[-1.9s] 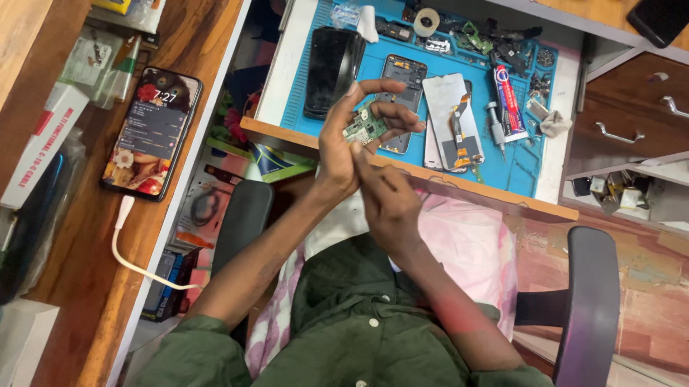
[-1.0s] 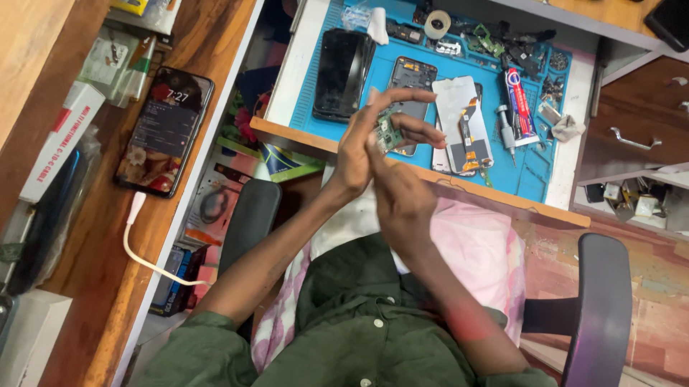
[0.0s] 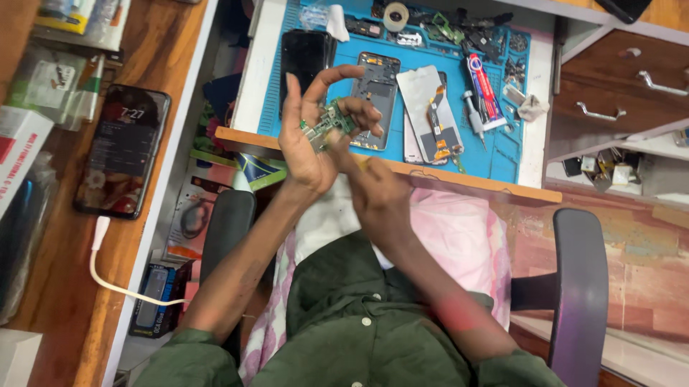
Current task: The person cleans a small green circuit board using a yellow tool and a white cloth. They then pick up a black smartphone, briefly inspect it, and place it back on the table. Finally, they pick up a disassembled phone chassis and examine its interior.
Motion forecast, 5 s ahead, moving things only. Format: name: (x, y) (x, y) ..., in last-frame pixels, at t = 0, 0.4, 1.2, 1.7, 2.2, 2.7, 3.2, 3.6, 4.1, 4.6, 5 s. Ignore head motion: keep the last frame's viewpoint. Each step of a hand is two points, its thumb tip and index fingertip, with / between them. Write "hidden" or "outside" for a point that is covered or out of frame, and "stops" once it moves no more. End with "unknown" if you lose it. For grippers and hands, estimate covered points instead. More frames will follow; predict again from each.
small green circuit board: (325, 127) (328, 129) (344, 135) (334, 131) (343, 137) (343, 128) (340, 130) (344, 134) (339, 137) (337, 140) (352, 137)
yellow and red toothbrush: (336, 138) (355, 119) (357, 111) (366, 119) (376, 128) (385, 136) (371, 136) (363, 134) (353, 129) (343, 114) (344, 126)
left hand: (283, 76)/(358, 78) (317, 100)/(341, 73) (323, 88)/(382, 78) (314, 80)/(368, 63) (330, 91)/(385, 74) (310, 76)/(375, 72) (310, 78)/(373, 75) (323, 89)/(383, 85) (330, 94)/(388, 88) (329, 92)/(386, 85) (325, 90)/(390, 89)
right hand: (352, 174)/(340, 144) (365, 165)/(358, 134) (368, 151)/(358, 115) (356, 153)/(346, 121) (368, 147)/(357, 115) (389, 158)/(401, 129) (375, 159)/(378, 129) (373, 161)/(371, 132) (366, 162)/(360, 135) (360, 161)/(353, 129) (358, 169)/(348, 137)

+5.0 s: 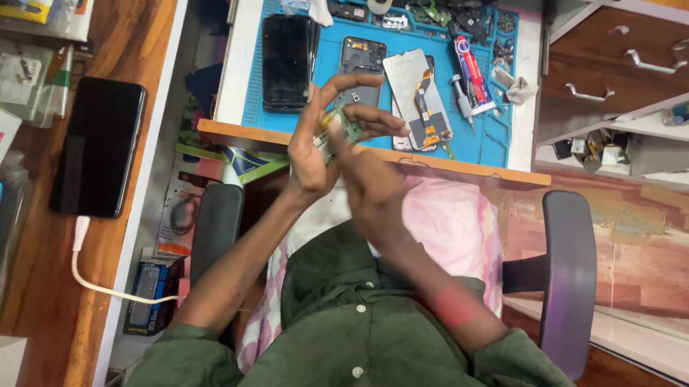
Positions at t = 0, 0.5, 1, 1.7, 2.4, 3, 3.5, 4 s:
small green circuit board: (336, 133) (345, 124) (321, 128) (327, 128) (331, 128) (342, 140) stops
yellow and red toothbrush: (328, 123) (308, 128) (343, 124) (337, 128) (324, 144) (341, 129) (325, 144) (331, 135)
left hand: (306, 86)/(373, 83) (280, 89)/(377, 92) (277, 78)/(352, 89) (292, 77)/(325, 109) (297, 76)/(331, 109) (319, 88)/(380, 101) (316, 84)/(380, 98) (318, 87)/(385, 97)
right hand: (344, 166)/(332, 133) (328, 175)/(318, 144) (356, 155)/(353, 139) (351, 161)/(343, 148) (347, 168)/(334, 147) (367, 158)/(354, 134) (355, 163)/(345, 136) (354, 165)/(345, 149)

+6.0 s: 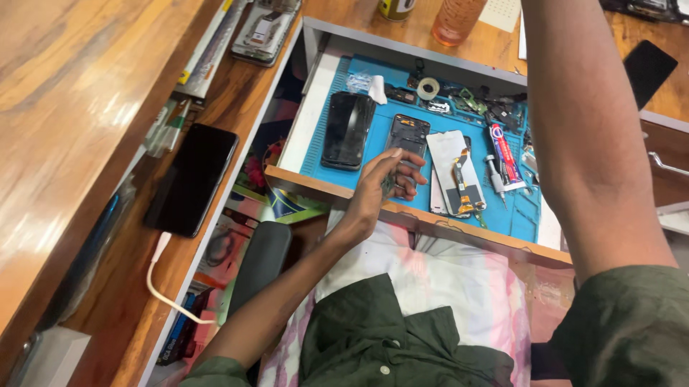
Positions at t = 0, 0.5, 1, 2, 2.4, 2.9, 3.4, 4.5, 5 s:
small green circuit board: (388, 183) (386, 185) (380, 186) (375, 182) (375, 183) (377, 183) (371, 190) (385, 196) (383, 191)
yellow and red toothbrush: hidden hidden (485, 90) (359, 191) (386, 166) (360, 194) (380, 174) (386, 176) (390, 170)
left hand: (395, 151)/(418, 164) (392, 150)/(416, 164) (369, 144)/(410, 144) (356, 140)/(402, 156) (352, 139)/(406, 155) (338, 136)/(410, 148) (348, 137)/(416, 153) (365, 157)/(419, 142) (356, 157)/(413, 135)

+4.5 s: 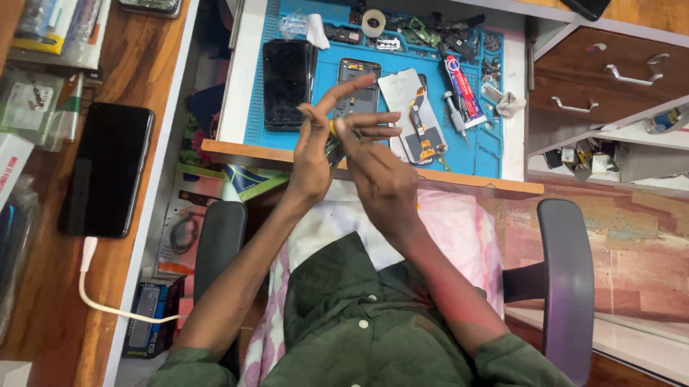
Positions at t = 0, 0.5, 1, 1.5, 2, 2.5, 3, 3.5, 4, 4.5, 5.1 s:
small green circuit board: (334, 151) (331, 145) (343, 143) (327, 146) (321, 136) (320, 142) (324, 147) (334, 142) (320, 142) (314, 139) (322, 138)
yellow and red toothbrush: (334, 128) (338, 120) (335, 143) (335, 140) (342, 127) (326, 145) (328, 138) (316, 144) (308, 165) (341, 133) (358, 133)
left hand: (302, 106)/(365, 83) (291, 108)/(357, 77) (302, 114)/(365, 80) (285, 102)/(355, 79) (272, 94)/(338, 77) (270, 97)/(351, 89) (274, 96)/(363, 92) (276, 92)/(370, 93) (273, 91)/(348, 95) (278, 92)/(332, 90) (281, 92)/(339, 88)
right hand: (351, 160)/(341, 130) (348, 163)/(340, 129) (344, 162)/(337, 132) (355, 167)/(347, 137) (350, 169)/(344, 148) (343, 168)/(338, 155) (341, 165)/(335, 149) (336, 180)/(319, 148) (341, 178)/(327, 152) (350, 167)/(342, 150) (362, 152)/(363, 128)

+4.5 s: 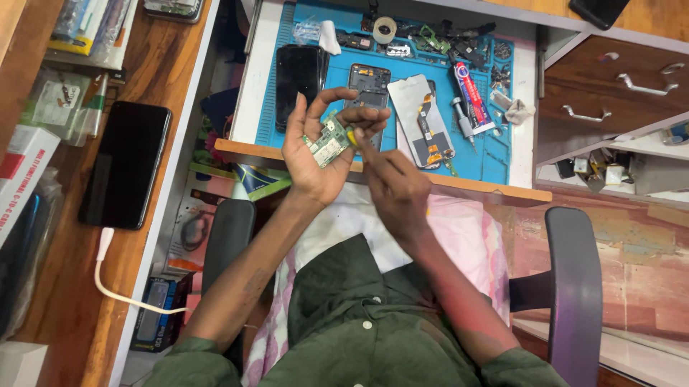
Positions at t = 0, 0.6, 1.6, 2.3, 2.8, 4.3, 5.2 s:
small green circuit board: (327, 142) (335, 142) (334, 159) (327, 146) (330, 146) (332, 148) (348, 157)
yellow and red toothbrush: (353, 138) (370, 138) (339, 145) (367, 154) (351, 156) (369, 163) (361, 170)
left hand: (294, 96)/(347, 95) (298, 96)/(353, 93) (305, 108)/(355, 110) (287, 101)/(342, 91) (292, 103)/(350, 96) (295, 104)/(347, 97) (327, 109)/(345, 142)
right hand: (361, 171)/(354, 153) (374, 156)/(375, 132) (356, 176)/(348, 147) (372, 165)/(373, 140) (364, 176)/(358, 153) (374, 177)/(374, 155) (373, 184)/(367, 168)

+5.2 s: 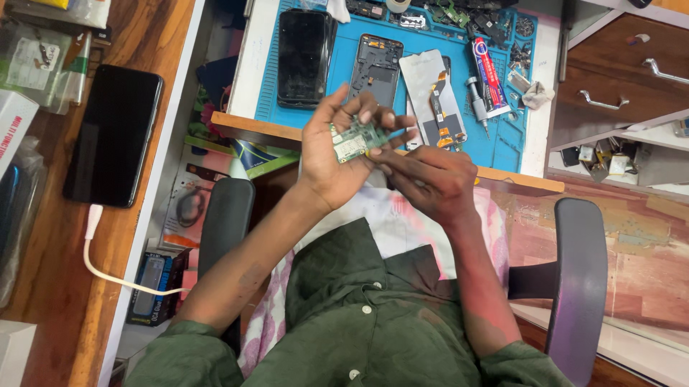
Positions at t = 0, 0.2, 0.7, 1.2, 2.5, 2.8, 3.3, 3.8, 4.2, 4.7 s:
small green circuit board: (357, 139) (366, 146) (368, 142) (355, 136) (356, 136) (367, 139) (364, 144) (363, 142) (365, 140) (365, 153)
yellow and red toothbrush: (370, 154) (355, 165) (365, 164) (373, 147) (401, 153) (351, 149) (391, 150) (407, 153) (405, 153) (382, 143)
left hand: (337, 85)/(355, 122) (361, 89)/(353, 130) (355, 91)/(355, 130) (339, 87)/(349, 119) (331, 76)/(394, 80) (343, 84)/(412, 103) (330, 82)/(404, 88) (330, 80)/(401, 83) (331, 81)/(402, 86) (344, 89)/(415, 107)
right hand: (382, 170)/(377, 151) (376, 176)/(365, 165) (377, 175)/(366, 161) (381, 162)/(374, 146) (394, 157)/(397, 130) (373, 173)/(367, 151) (365, 182)/(400, 146) (382, 164)/(407, 131) (389, 157)/(402, 130) (382, 159)/(385, 135)

